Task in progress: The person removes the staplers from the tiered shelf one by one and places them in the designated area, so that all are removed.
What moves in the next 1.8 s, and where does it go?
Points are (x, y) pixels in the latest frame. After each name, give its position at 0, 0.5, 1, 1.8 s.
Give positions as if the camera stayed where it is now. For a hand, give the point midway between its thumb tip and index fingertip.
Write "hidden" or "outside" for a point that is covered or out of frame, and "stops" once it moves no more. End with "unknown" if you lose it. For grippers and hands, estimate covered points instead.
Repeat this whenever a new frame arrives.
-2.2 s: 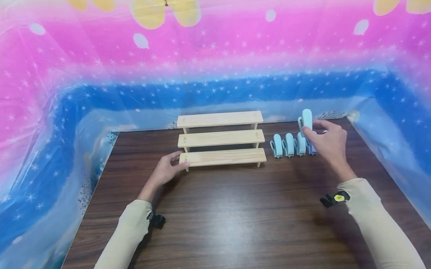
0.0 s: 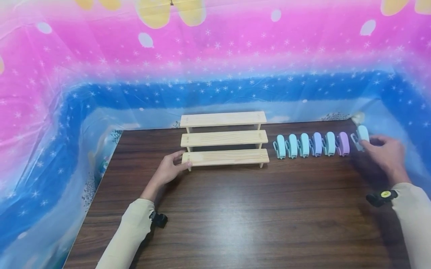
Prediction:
light blue mini stapler: (362, 137) (358, 141) (354, 143) (355, 143)

